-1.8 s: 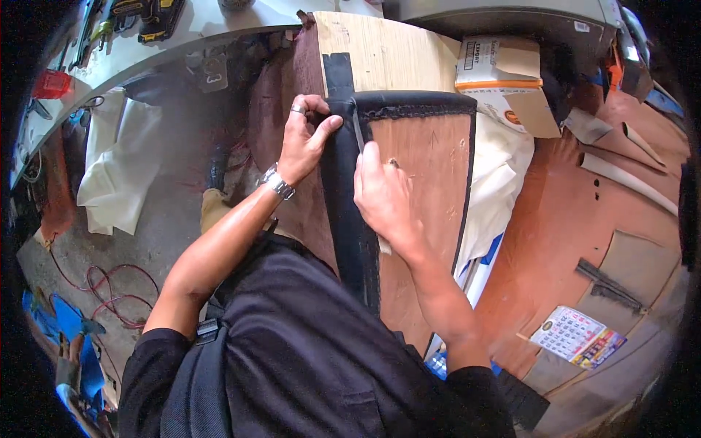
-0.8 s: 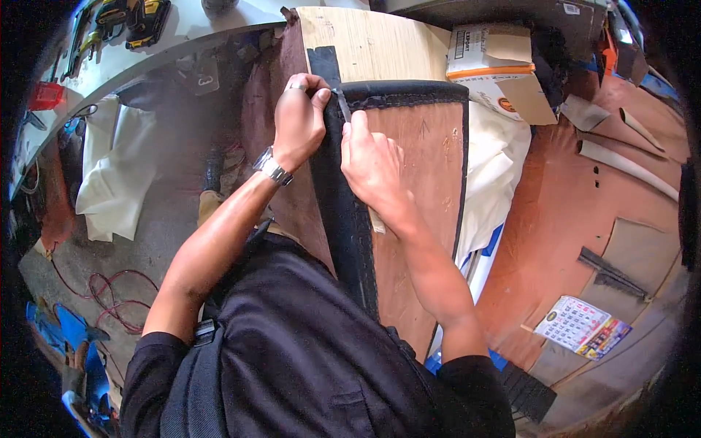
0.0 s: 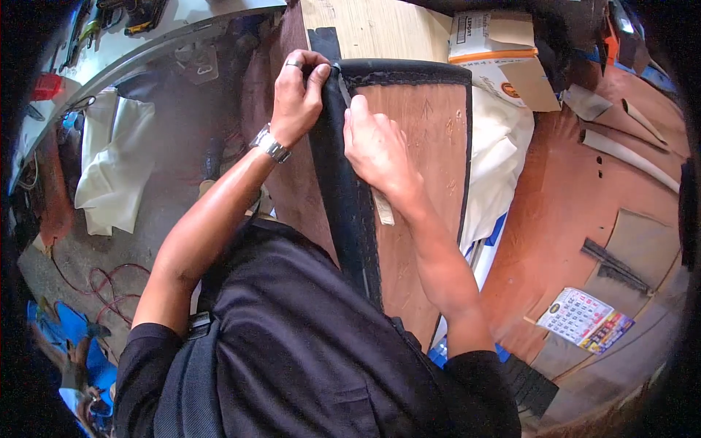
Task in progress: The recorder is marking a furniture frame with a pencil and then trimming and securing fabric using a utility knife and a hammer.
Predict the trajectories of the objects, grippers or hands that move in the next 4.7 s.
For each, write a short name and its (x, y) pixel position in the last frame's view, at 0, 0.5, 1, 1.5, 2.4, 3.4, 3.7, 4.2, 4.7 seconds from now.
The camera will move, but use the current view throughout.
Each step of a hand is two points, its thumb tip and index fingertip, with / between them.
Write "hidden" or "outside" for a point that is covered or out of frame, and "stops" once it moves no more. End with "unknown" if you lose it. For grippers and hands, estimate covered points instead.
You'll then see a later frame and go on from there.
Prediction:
long knife with pale wooden handle: (345, 92) (346, 111) (377, 130) (360, 132) (354, 151) (362, 204) (368, 223) (369, 256) (374, 285)
long black fabric strip with blue backing: (342, 192) (344, 204) (345, 200) (346, 206) (345, 219) (352, 247) (357, 262) (359, 284) (364, 305)
left hand: (324, 67)/(321, 64) (324, 61)/(320, 57) (329, 70)/(317, 64) (334, 96)/(314, 69) (326, 104)/(312, 72) (323, 130)/(313, 90) (337, 180)/(341, 169) (339, 234)/(354, 221) (343, 271)/(359, 261)
right hand: (348, 113)/(359, 115) (352, 134)/(362, 133) (383, 154)/(384, 162) (364, 152)/(371, 153) (363, 180)/(369, 172) (369, 227)/(375, 223) (369, 240)/(377, 237) (374, 272)/(379, 267) (377, 298)/(382, 293)

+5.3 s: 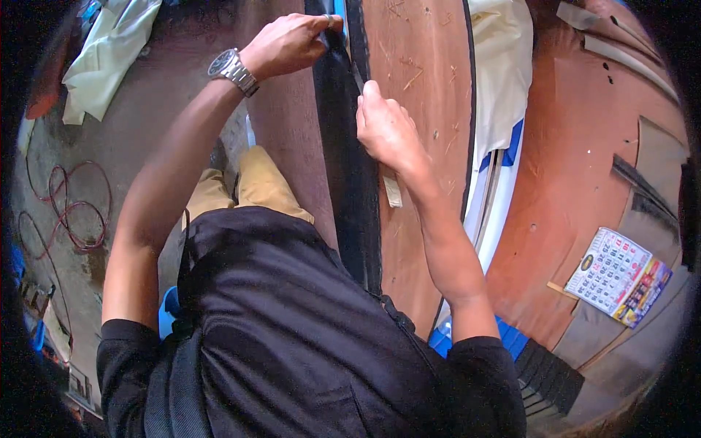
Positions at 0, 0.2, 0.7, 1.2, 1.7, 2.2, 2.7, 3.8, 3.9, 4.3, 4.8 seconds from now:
long knife with pale wooden handle: (358, 79) (359, 103) (367, 167) (370, 228) (376, 264) (377, 290) (377, 312) (378, 349) (378, 350) (377, 358) (377, 366)
long black fabric strip with blue backing: (343, 137) (343, 153) (349, 194) (353, 235) (359, 258) (360, 276) (364, 304) (367, 335) (367, 338) (367, 347) (367, 359)
left hand: (315, 41)/(336, 24) (320, 69)/(342, 49) (322, 129)/(344, 110) (335, 200)/(353, 182) (339, 239)/(358, 226) (348, 271)/(363, 261) (356, 304)/(366, 296) (358, 342)/(368, 337) (359, 344)/(368, 340) (360, 354)/(370, 351) (362, 364)/(369, 359)
right hand: (365, 105)/(373, 104) (367, 132)/(374, 129) (373, 192)/(379, 188) (375, 247)/(381, 242) (378, 278)/(384, 275) (379, 303)/(384, 299) (379, 322)/(384, 319) (379, 355)/(383, 353) (379, 357)/(383, 355) (378, 364)/(381, 363) (379, 373)/(381, 370)

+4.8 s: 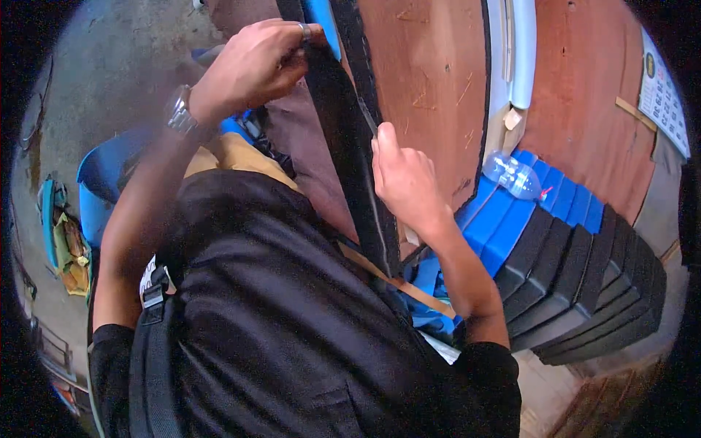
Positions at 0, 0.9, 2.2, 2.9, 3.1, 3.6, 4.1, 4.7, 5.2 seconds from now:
long knife with pale wooden handle: (369, 119) (382, 218) hidden (292, 302) (329, 315) (464, 233) (468, 201) (468, 193) (470, 195)
long black fabric strip with blue backing: (342, 126) (350, 179) (279, 142) (259, 78) (283, 118) (332, 140) stops
left hand: (300, 55)/(321, 32) (321, 136)/(330, 124) (296, 134)/(294, 131) (333, 255)/(343, 252) (327, 258)/(346, 255) (450, 157)/(463, 153) (452, 157)/(472, 155) stops
right hand: (379, 150)/(384, 139) (385, 238)/(391, 233) (380, 337)/(384, 329) (291, 302)/(283, 298) (333, 318)/(324, 309) (460, 235)/(455, 237) (466, 205)/(462, 210) (460, 202)/(461, 202) (459, 203)/(461, 202)

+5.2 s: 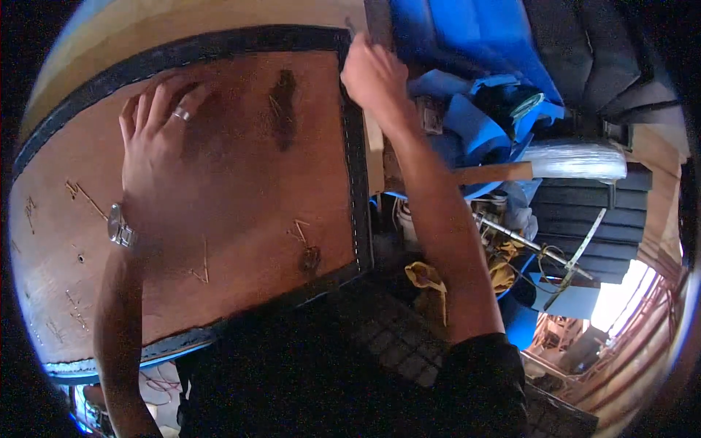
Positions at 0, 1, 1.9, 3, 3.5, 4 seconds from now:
long knife with pale wooden handle: (352, 30) (357, 71) (363, 169) (377, 241) hidden hidden
right hand: (351, 62)/(359, 51) (359, 101)/(369, 96) (366, 204)/(373, 179) (376, 281)/(380, 275) (327, 321)/(327, 310) (319, 303)/(319, 296)

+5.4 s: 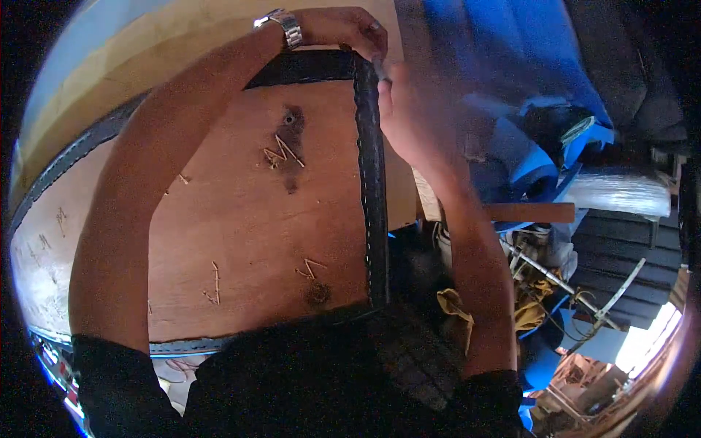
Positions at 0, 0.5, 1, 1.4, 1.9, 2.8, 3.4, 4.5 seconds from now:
long knife with pale wooden handle: (380, 71) (380, 73) (378, 75) (390, 85) (390, 108) (391, 196) (400, 242) (394, 406)
left hand: (373, 65)/(373, 62) (377, 64)/(379, 62) (386, 58)/(388, 62) (385, 56)/(383, 58) (395, 57)/(389, 58) (383, 54)/(383, 52) (380, 104)/(385, 94) (387, 263)/(397, 250)
right hand: (382, 85)/(396, 78) (388, 95)/(395, 71) (384, 102)/(390, 81) (386, 113)/(389, 88) (391, 138)/(398, 117) (389, 215)/(398, 208) (393, 272)/(400, 262) (384, 360)/(387, 343)

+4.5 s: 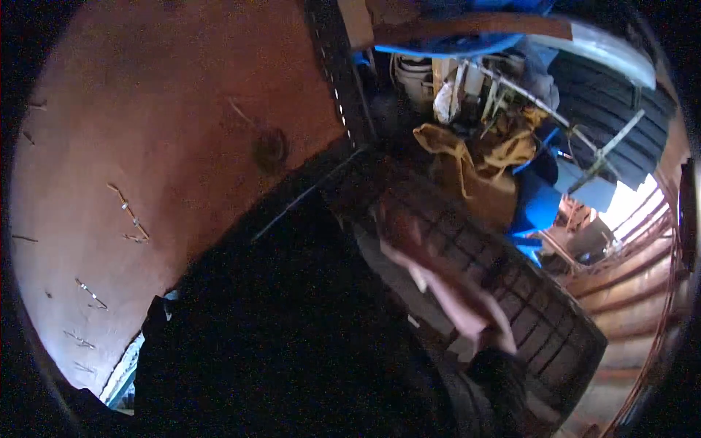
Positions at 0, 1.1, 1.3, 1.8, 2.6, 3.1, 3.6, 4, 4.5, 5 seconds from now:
long knife with pale wooden handle: (414, 274) (387, 102) (380, 103) (367, 106) (354, 142) (353, 140) (347, 137) (342, 228) (324, 223) (332, 203)
long black fabric strip with blue backing: hidden hidden hidden hidden (312, 185) (298, 188) (286, 184) (348, 168) (315, 176) (313, 177)
left hand: (358, 77)/(367, 56) (354, 87)/(357, 79) (335, 75)/(344, 70) (350, 73)/(357, 65) (361, 125)/(345, 119) (355, 122)/(340, 117) (351, 121)/(336, 116) (373, 139)/(357, 132) (362, 125)/(346, 117) (372, 123)/(359, 113)
right hand: (385, 220)/(381, 199) (354, 115)/(347, 108) (348, 111)/(348, 103) (345, 117)/(338, 112) (352, 172)/(352, 169) (346, 158)/(352, 157) (346, 170)/(347, 163) (367, 179)/(359, 181) (345, 165)/(332, 162) (349, 133)/(339, 119)

